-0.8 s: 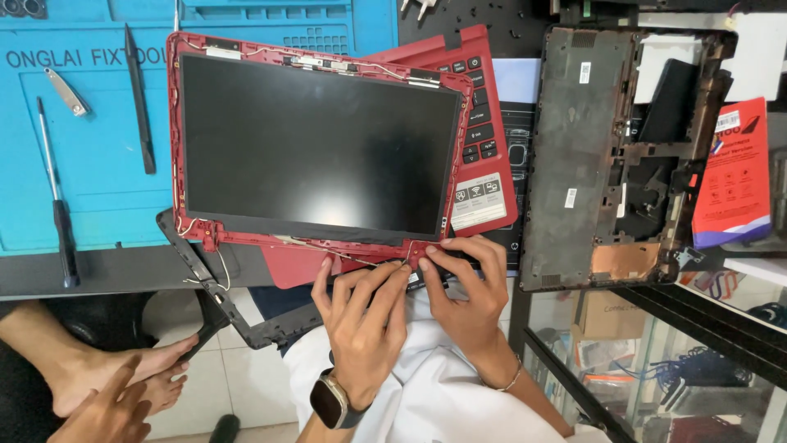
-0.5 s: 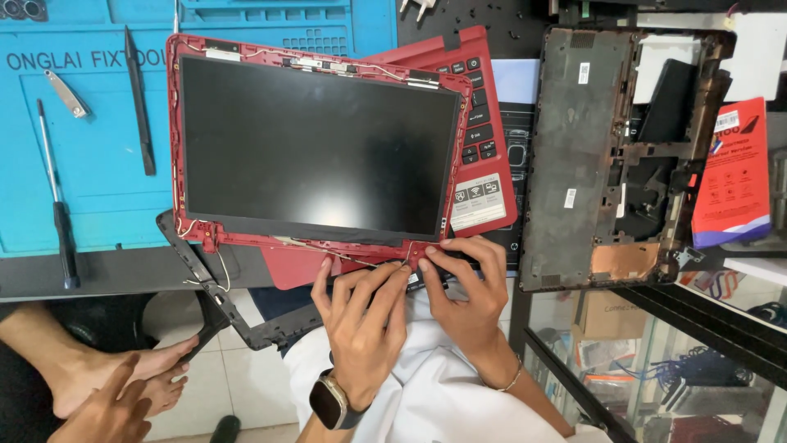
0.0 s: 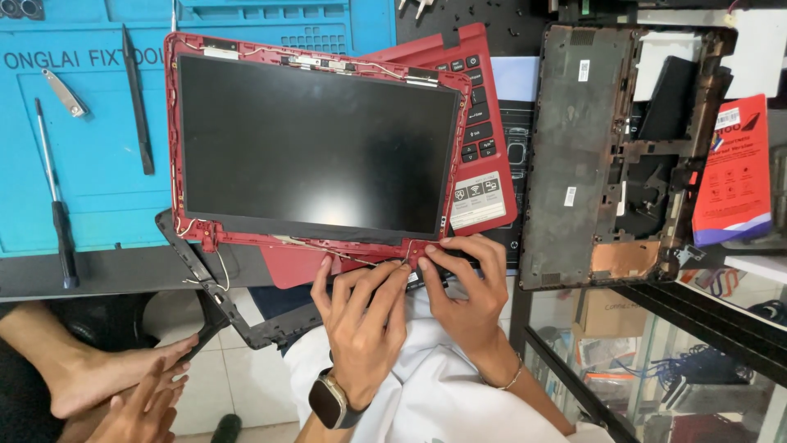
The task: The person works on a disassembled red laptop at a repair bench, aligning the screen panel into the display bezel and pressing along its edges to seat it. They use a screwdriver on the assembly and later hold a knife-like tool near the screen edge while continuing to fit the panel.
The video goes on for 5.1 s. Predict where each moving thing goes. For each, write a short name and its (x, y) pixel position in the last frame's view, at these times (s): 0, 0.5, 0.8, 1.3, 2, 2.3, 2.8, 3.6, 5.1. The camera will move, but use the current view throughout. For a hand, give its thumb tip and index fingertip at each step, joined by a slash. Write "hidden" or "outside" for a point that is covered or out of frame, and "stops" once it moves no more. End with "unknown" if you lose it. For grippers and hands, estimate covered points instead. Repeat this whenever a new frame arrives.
red laptop screen assembly: (316, 149) (315, 150) (314, 149) (314, 148) (312, 149) (307, 154) (301, 158) (290, 170) (286, 174)
left hand: (401, 287)/(403, 267) (400, 288)/(403, 268) (402, 287)/(404, 271) (403, 287)/(405, 271) (394, 287)/(394, 276) (395, 283)/(395, 275) (388, 283)/(388, 283) (391, 295)/(393, 291) (369, 289)/(381, 266)
right hand: (422, 258)/(432, 248) (422, 259)/(432, 249) (421, 259)/(431, 250) (421, 259)/(429, 249) (417, 260)/(425, 251) (419, 260)/(427, 251) (420, 260)/(427, 253) (417, 258)/(422, 250) (445, 277)/(452, 268)

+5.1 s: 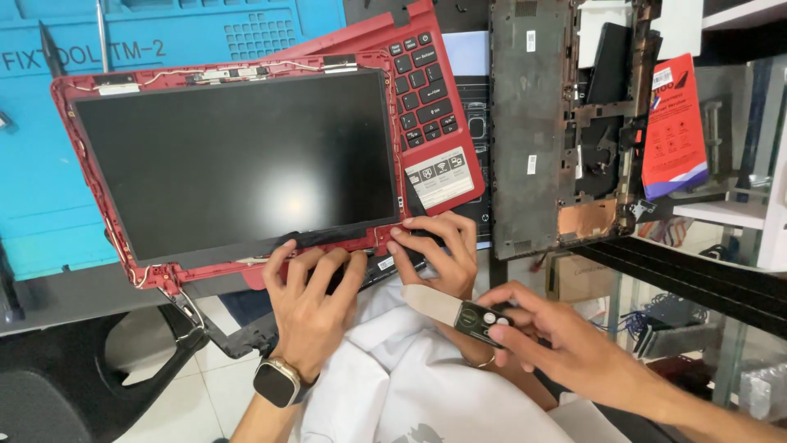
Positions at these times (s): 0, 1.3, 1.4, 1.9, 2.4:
pry knife with black handle: (465, 316) (423, 285) (424, 287) (425, 287) (460, 308)
left hand: (349, 278)/(359, 252) (355, 260)/(352, 245) (355, 264)/(351, 246) (352, 269)/(347, 260) (352, 252)/(348, 251)
right hand: (425, 253)/(432, 242) (452, 308)/(448, 289) (453, 309)/(449, 290) (452, 308)/(446, 287) (490, 330)/(483, 302)

